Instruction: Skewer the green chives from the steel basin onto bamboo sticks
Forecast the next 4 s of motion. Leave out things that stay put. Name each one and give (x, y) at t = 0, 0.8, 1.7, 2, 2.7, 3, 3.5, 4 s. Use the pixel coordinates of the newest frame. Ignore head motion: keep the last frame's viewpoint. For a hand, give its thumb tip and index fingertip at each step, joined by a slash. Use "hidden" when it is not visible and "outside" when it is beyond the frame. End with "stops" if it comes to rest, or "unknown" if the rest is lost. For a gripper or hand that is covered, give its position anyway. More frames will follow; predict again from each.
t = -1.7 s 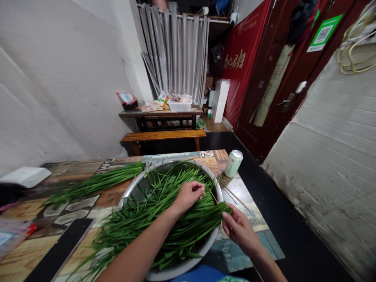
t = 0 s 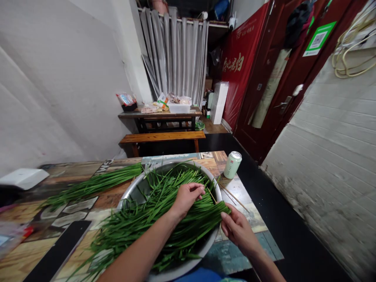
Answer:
left hand: (206, 188)/(206, 188) (207, 189)/(208, 188) (204, 194)/(207, 194) (198, 201)/(200, 200) (205, 192)/(207, 192) (206, 191)/(207, 189) stops

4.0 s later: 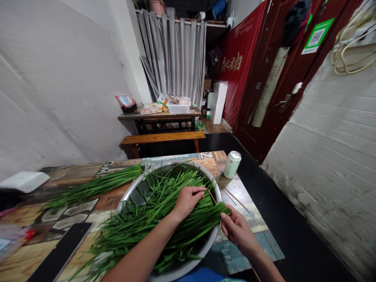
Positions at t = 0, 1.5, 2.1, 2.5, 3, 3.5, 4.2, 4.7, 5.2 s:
left hand: (204, 193)/(207, 189) (200, 200)/(200, 199) (198, 197)/(200, 199) (204, 194)/(206, 191) stops

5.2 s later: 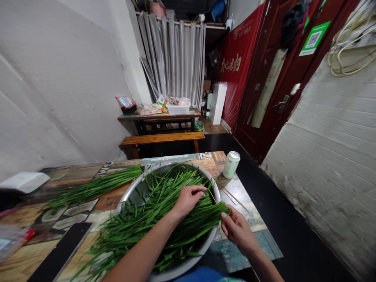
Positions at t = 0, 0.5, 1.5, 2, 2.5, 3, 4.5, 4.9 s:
bunch of green chives: (188, 226) (188, 228) (187, 226) (188, 225) (188, 223) (187, 225) (179, 226) (187, 223)
left hand: (204, 193)/(207, 189) (211, 210)/(218, 206) (194, 198)/(196, 200) (203, 192)/(205, 193) (201, 190)/(206, 184) (192, 175)/(193, 168) (176, 179)/(174, 166) (198, 183)/(202, 183)

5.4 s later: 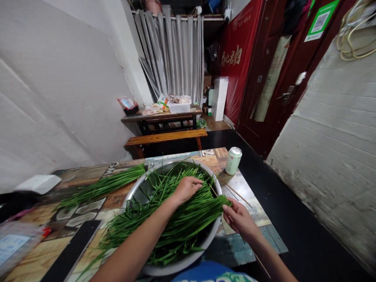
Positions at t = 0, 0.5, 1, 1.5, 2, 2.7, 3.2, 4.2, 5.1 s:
left hand: (201, 186)/(204, 186) (207, 187)/(210, 193) (208, 187)/(212, 188) (211, 192)/(215, 192) (200, 190)/(203, 190) (204, 191)/(206, 192) (208, 184)/(209, 188) (208, 185)/(209, 186) (203, 196)/(204, 198)

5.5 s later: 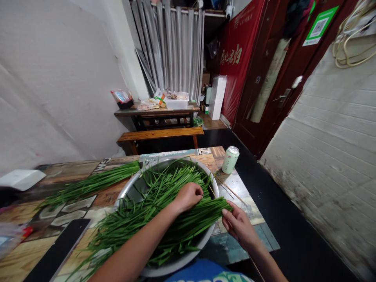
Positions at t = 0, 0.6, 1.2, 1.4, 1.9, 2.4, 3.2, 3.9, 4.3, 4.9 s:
left hand: (201, 197)/(203, 197) (202, 188)/(202, 186) (203, 188)/(203, 185) (205, 188)/(204, 185) (206, 186)/(205, 184) (206, 186)/(205, 185) (204, 195)/(208, 193) (203, 200)/(203, 197) (203, 189)/(203, 191) (205, 187)/(206, 187)
right hand: (222, 209)/(219, 204) (221, 206)/(218, 201) (220, 204)/(217, 199) (220, 204)/(217, 199) (219, 203)/(216, 201) (218, 203)/(215, 201) (218, 206)/(216, 191) (221, 212)/(217, 202) stops

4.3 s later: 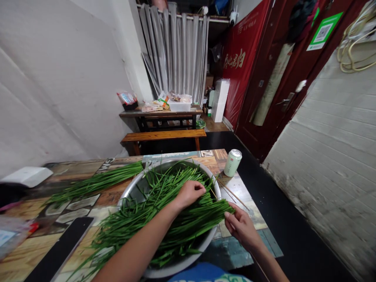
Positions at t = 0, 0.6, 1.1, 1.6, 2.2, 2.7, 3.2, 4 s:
bamboo skewer: (216, 196) (214, 195) (215, 195) (214, 187) (224, 190) (218, 198) (216, 194) (213, 189)
left hand: (205, 191)/(206, 193) (207, 189)/(209, 189) (211, 197)/(214, 196) (208, 205)/(212, 181) (164, 241)/(161, 244) (190, 190)/(188, 191) (193, 186)/(194, 184) (196, 184)/(196, 183)
right hand: (224, 211)/(221, 204) (223, 208)/(220, 204) (223, 208)/(219, 202) (223, 205)/(219, 193) (239, 207)/(239, 214) (226, 215)/(225, 218) (222, 211)/(222, 216) (219, 203)/(219, 205)

